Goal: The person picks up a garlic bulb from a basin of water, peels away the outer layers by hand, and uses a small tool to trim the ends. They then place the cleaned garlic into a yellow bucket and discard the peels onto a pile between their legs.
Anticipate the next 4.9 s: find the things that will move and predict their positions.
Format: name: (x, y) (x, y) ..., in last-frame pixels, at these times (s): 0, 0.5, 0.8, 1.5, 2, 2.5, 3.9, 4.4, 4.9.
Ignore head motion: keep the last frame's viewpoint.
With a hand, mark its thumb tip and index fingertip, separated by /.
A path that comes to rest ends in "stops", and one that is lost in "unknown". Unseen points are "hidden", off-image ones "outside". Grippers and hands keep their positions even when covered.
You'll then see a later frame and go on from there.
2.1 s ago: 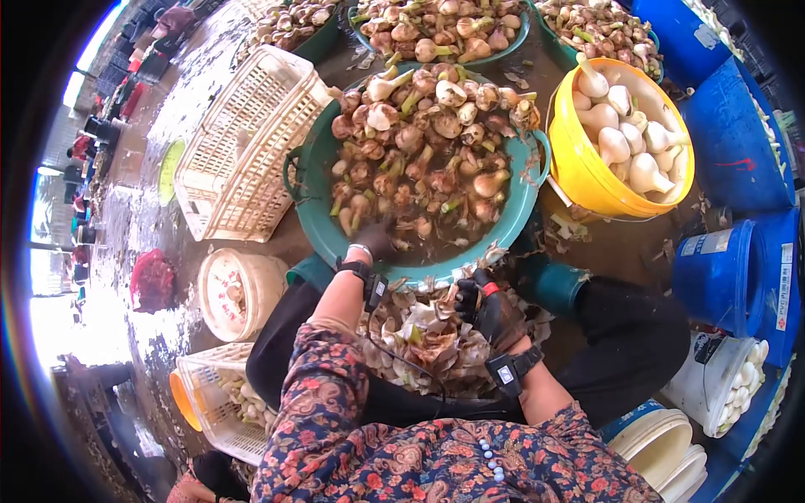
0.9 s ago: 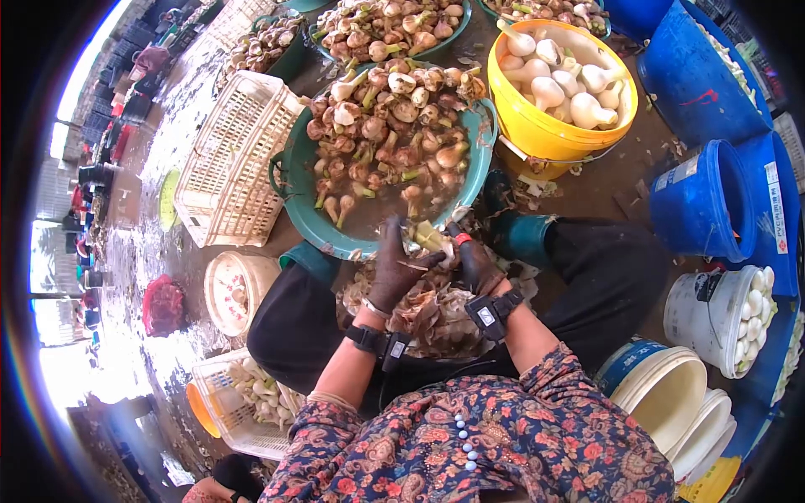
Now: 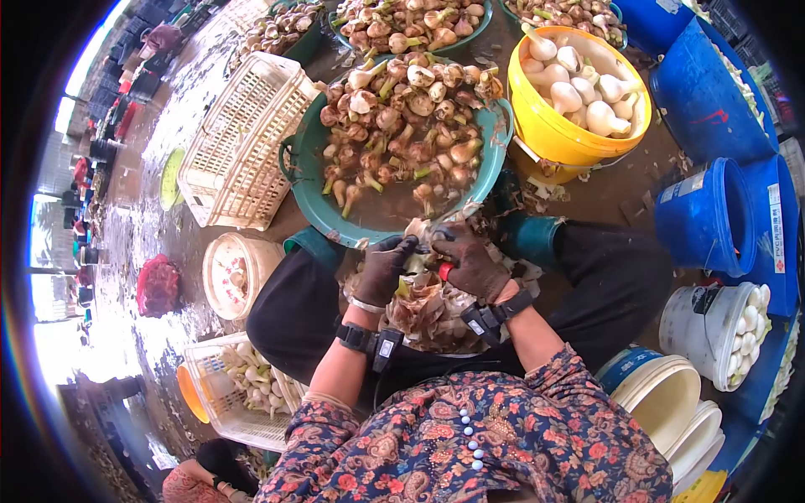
garlic bulb: (425, 236) (471, 230) (495, 161) hidden hidden hidden hidden hidden hidden
garlic bulb with reddish skin: hidden hidden hidden (438, 225) (440, 226) (448, 253) (434, 249) (447, 251) (448, 251)
small thin trimming knife: hidden hidden hidden (424, 240) (403, 253) (422, 254) (404, 272) (384, 255) (407, 271)
left hand: (412, 241)/(418, 242) (373, 262)/(379, 253) (399, 242)/(404, 221) (450, 237)/(441, 213) (442, 243)/(438, 219) (436, 243)/(435, 239) (420, 259)/(415, 252) (389, 247)/(381, 254) (429, 261)/(428, 256)
right hand: (437, 257)/(432, 242) (497, 206)/(483, 212) (542, 169)/(519, 164) (448, 208)/(454, 216) (467, 211)/(445, 225) (452, 229)/(439, 232) (433, 258)/(437, 237) (451, 258)/(449, 239) (446, 262)/(448, 239)

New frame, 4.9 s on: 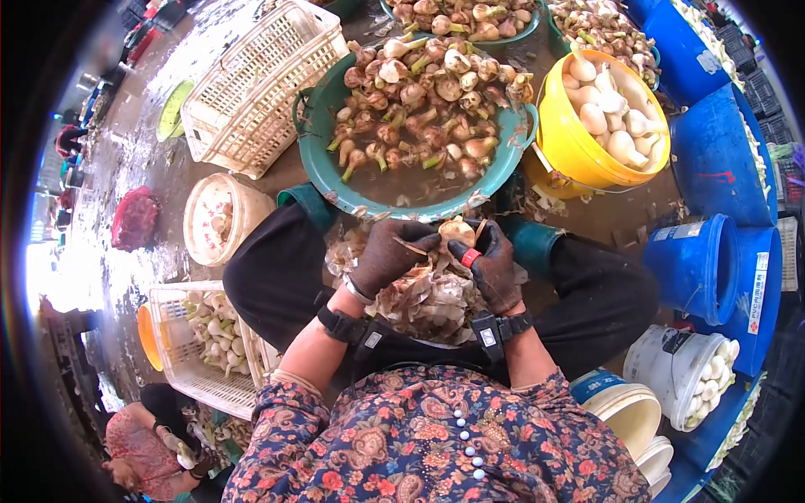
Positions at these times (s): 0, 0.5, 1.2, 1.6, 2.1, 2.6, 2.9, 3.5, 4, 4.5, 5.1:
garlic bulb with reddish skin: (457, 235) (457, 237) (450, 251) (443, 266) (446, 262) (437, 273) (435, 270) (453, 227) (444, 238) stops
small thin trimming knife: (410, 246) (419, 249) (409, 249) (418, 261) (403, 253) (397, 258) (401, 257) (408, 255) (415, 254) (386, 245) (394, 263)
left hand: (436, 241)/(434, 235) (438, 243)/(433, 242) (436, 249)/(436, 239) (431, 256)/(426, 251) (431, 252)/(431, 256) (421, 273)/(429, 259) (415, 284)/(418, 250) (420, 229)/(407, 217) (429, 227)/(426, 222) (417, 228)/(413, 228) (407, 250)/(391, 253)
right hand: (453, 245)/(459, 223) (454, 247)/(460, 228) (463, 239)/(441, 239) (448, 251)/(433, 260) (447, 261)/(434, 247) (449, 250)/(438, 275) (447, 275)/(438, 271) (476, 236)/(449, 225) (456, 243)/(434, 236) (448, 250)/(440, 227) (462, 254)/(441, 242)

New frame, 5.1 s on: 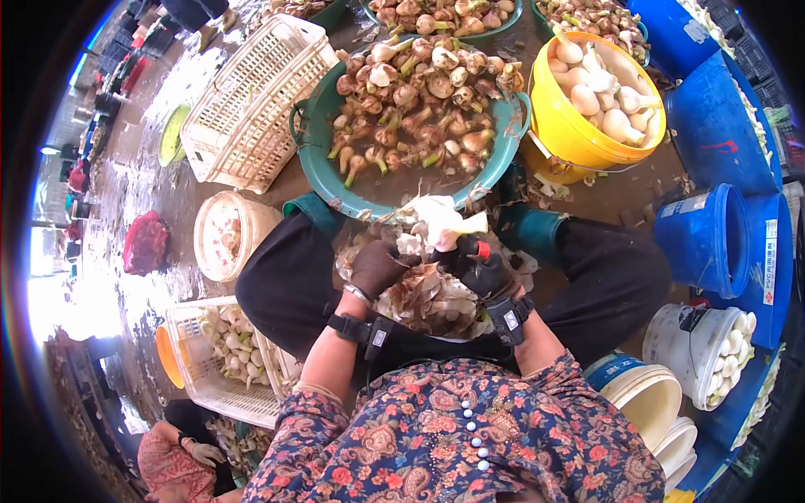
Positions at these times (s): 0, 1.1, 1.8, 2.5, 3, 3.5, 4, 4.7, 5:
garlic bulb with reddish skin: (444, 226) (471, 237) hidden hidden hidden hidden hidden hidden hidden
small garlic bulb with green stem: hidden hidden hidden (448, 214) (471, 236) (448, 230) (480, 217) (267, 69) hidden
small thin trimming knife: (400, 262) hidden hidden (430, 233) (437, 255) hidden hidden hidden hidden
left hand: (412, 248)/(397, 253) (453, 299)/(452, 280) (379, 177)/(370, 160) (460, 225)/(452, 196) (470, 245)/(458, 207) (441, 244)/(437, 235) (426, 295)/(429, 287) (307, 109)/(321, 92) (431, 200)/(431, 179)
right hand: (465, 247)/(443, 236) (484, 219)/(470, 221) (419, 113)/(408, 123) (460, 195)/(459, 211) (479, 218)/(461, 222) (466, 249)/(457, 218) (497, 200)/(487, 200) (489, 190)/(464, 202) (486, 191)/(466, 212)

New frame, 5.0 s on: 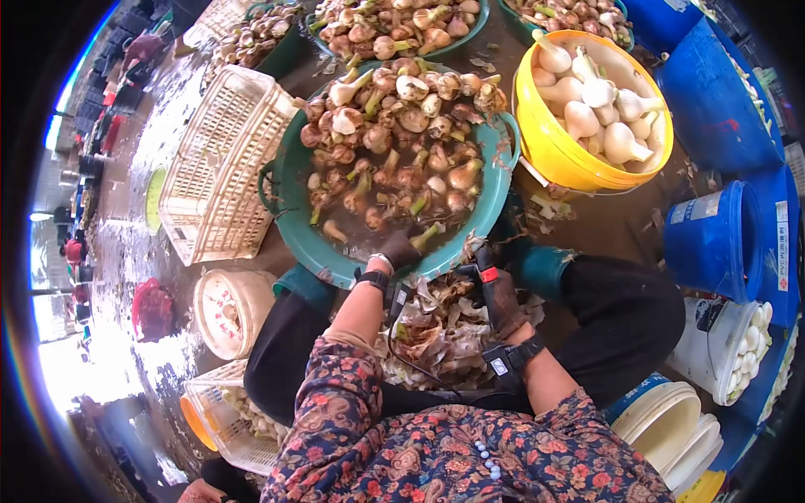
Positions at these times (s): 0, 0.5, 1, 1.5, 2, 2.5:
pale garlic bulb with green stem: (419, 241) (448, 291) (468, 317) (437, 313) (449, 310) (434, 308)
small thin trimming knife: hidden (430, 308) (429, 329) (409, 334) (389, 339) (414, 326)
left hand: (425, 250)/(420, 226) (459, 309)/(452, 275) (453, 313)/(436, 270) (427, 316)/(417, 285) (412, 322)/(418, 313) (439, 323)/(427, 285)
right hand: (481, 251)/(462, 273) (465, 276)/(465, 286) (481, 281)/(452, 297) (460, 307)/(448, 281) (458, 294)/(456, 285) (461, 285)/(449, 287)

